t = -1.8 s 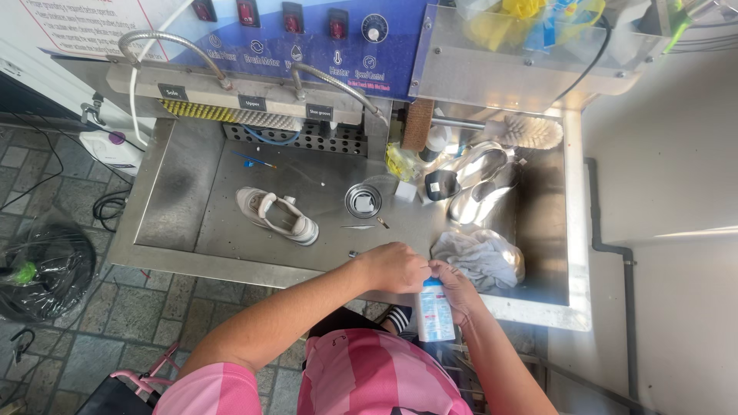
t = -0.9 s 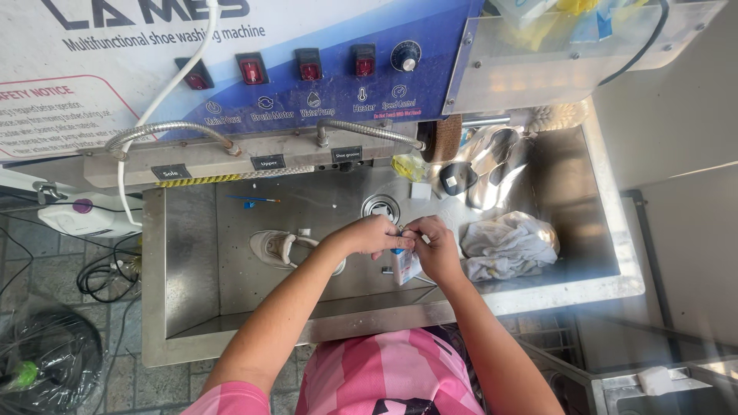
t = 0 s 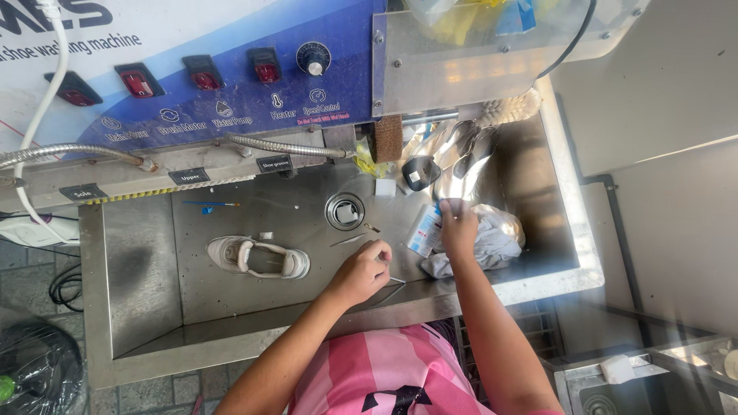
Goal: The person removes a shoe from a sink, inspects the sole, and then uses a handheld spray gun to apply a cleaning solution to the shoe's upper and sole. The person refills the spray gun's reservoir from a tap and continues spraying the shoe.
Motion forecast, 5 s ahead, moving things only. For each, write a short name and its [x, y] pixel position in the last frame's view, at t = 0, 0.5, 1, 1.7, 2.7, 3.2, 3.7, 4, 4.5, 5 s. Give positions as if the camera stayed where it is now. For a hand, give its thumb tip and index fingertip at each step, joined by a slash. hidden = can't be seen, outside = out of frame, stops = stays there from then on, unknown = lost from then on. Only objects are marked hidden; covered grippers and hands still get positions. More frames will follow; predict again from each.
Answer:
blue and white sponge wrapper: [424, 229] [409, 228] [428, 245] [500, 191] [500, 191] hidden hidden hidden hidden hidden
white sponge piece: hidden hidden [405, 230] [374, 241] [383, 241] [526, 366] outside outside hidden hidden
white sponge piece: hidden hidden hidden hidden [427, 239] [521, 348] outside outside hidden hidden
left hand: [388, 271]/[381, 274] [401, 248]/[385, 229] [379, 226]/[373, 218] [381, 248]/[380, 220] [381, 222]/[381, 212] [496, 340]/[488, 324] outside outside outside outside
right hand: [445, 204]/[446, 206] [427, 220]/[428, 218] [448, 226]/[448, 227] [389, 248]/[388, 232] [412, 248]/[421, 224] [498, 357]/[531, 334] outside outside outside outside

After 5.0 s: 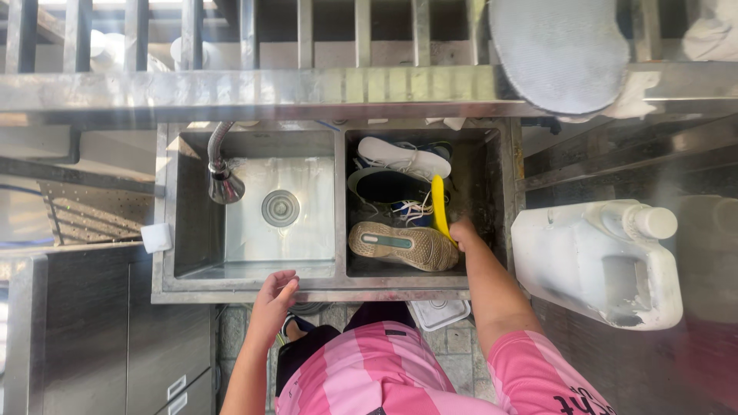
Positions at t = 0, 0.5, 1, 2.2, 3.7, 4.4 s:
white sponge piece: hidden hidden hidden [241, 233] [235, 178] hidden
white sponge piece: hidden hidden hidden [321, 226] [243, 149] hidden
left hand: [294, 282]/[294, 273] [321, 252]/[322, 246] [329, 233]/[329, 228] [269, 214]/[262, 208] [155, 313]/[154, 302] outside
right hand: [447, 220]/[453, 210] [469, 229]/[474, 231] [476, 216]/[481, 215] [322, 235]/[331, 206] [281, 248]/[282, 238] outside

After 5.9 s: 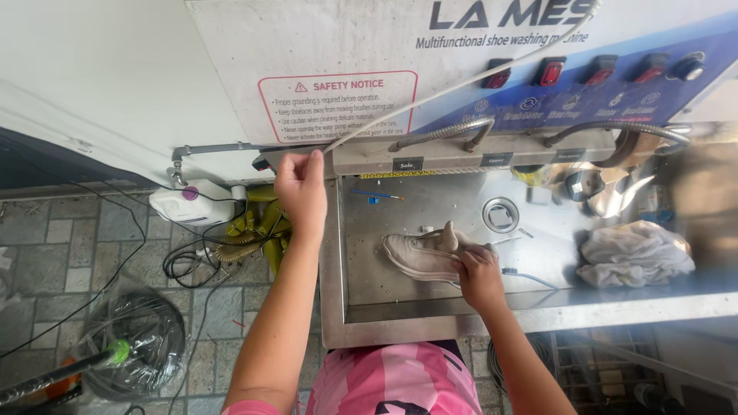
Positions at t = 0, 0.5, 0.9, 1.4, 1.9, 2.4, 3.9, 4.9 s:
white sneaker: [432, 255] [460, 237] [457, 247] [410, 251] [392, 238] [393, 224] [393, 225] [390, 230]
white power cord: [444, 92] [377, 106] [382, 110] [427, 102] stops
left hand: [317, 147]/[313, 162] [495, 67]/[468, 53] [504, 55]/[481, 48] [406, 258]/[386, 234] [390, 215]/[380, 210] [381, 194]/[377, 186] [386, 204]/[378, 194] [385, 221]/[371, 201]
right hand: [455, 264]/[460, 263] [488, 235]/[475, 231] [475, 240]/[461, 241] [421, 247]/[410, 244] [398, 224]/[393, 206] [394, 193]/[389, 188] [394, 201]/[390, 190] [394, 215]/[390, 195]

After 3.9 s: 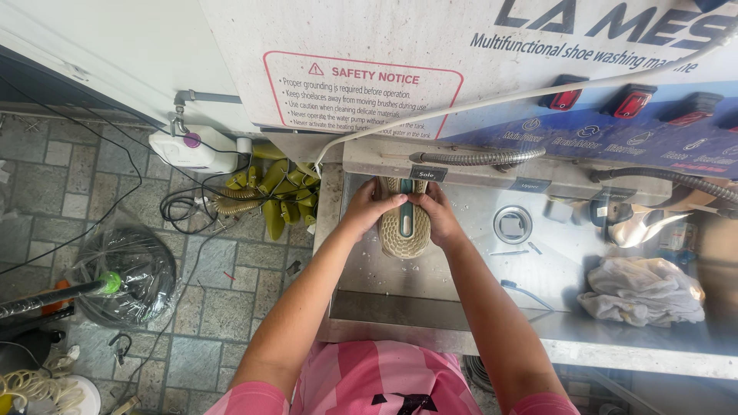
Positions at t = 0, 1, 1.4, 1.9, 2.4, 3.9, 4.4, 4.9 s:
white sneaker: [405, 219] [400, 224] [401, 223] [397, 270] [422, 234] [403, 233] [398, 216] [400, 214]
left hand: [403, 198]/[395, 182] [399, 217]/[386, 188] [398, 225]/[389, 188] [382, 283]/[406, 236] [397, 237]/[374, 229] [398, 257]/[382, 214] [391, 208]/[385, 184] [392, 209]/[390, 190]
right hand: [412, 195]/[410, 179] [409, 211]/[410, 186] [414, 223]/[414, 184] [448, 240]/[441, 220] [452, 255]/[447, 240] [405, 272]/[419, 222] [402, 221]/[407, 186] [404, 223]/[408, 188]

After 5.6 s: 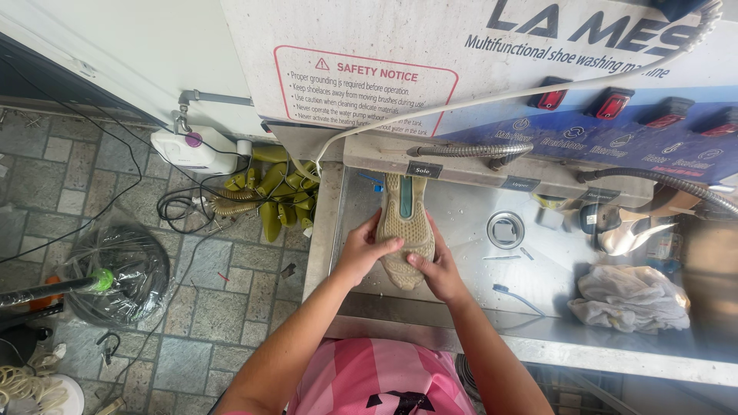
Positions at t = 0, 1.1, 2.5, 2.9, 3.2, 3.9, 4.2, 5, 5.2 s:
white sneaker: [406, 228] [406, 213] [395, 229] [392, 224] [406, 225] [398, 232] [404, 234] [374, 242] [374, 241]
left hand: [400, 242]/[388, 207] outside [394, 246]/[393, 226] [393, 235]/[392, 213] [398, 280]/[386, 231] [376, 233]/[378, 221] [397, 235]/[392, 216] [342, 209]/[366, 208] [344, 211]/[366, 208]
right hand: [410, 256]/[421, 212] [411, 222]/[420, 186] [399, 264]/[412, 216] [404, 243]/[413, 214] [414, 229]/[413, 216] [415, 238]/[416, 222] [415, 245]/[417, 234] [576, 119]/[589, 126] [557, 93]/[577, 102]

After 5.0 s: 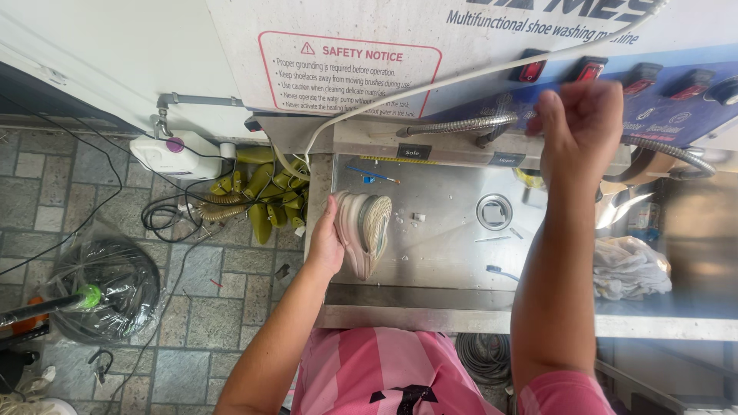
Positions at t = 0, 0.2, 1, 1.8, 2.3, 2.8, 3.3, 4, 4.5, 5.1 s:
white sneaker: [362, 233] [362, 232] [282, 232] [208, 300] [310, 248] [262, 236] [291, 239] [309, 230] stops
blue spray gun with white reservoir: hidden hidden hidden [383, 276] [485, 310] [391, 347] [411, 339] [441, 315] [435, 319] [427, 321]
white power cord: [473, 75] [473, 75] [473, 75] [342, 325] [376, 315] [302, 320] [320, 340] [351, 333] stops
left hand: [328, 201]/[352, 199] [329, 203]/[351, 200] [221, 232]/[249, 217] [264, 331]/[241, 320] [295, 306]/[296, 269] [259, 260]/[247, 243] [291, 271]/[283, 269] [308, 247]/[310, 225] [302, 243]/[305, 222] [304, 241]/[306, 221]
right hand: [549, 97]/[562, 103] [529, 73]/[549, 80] [516, 17]/[527, 19] [385, 316]/[383, 296] [490, 345]/[488, 329] [414, 375]/[405, 364] [426, 377]/[416, 349] [448, 354]/[447, 337] [440, 359]/[441, 349] [436, 361]/[431, 345]

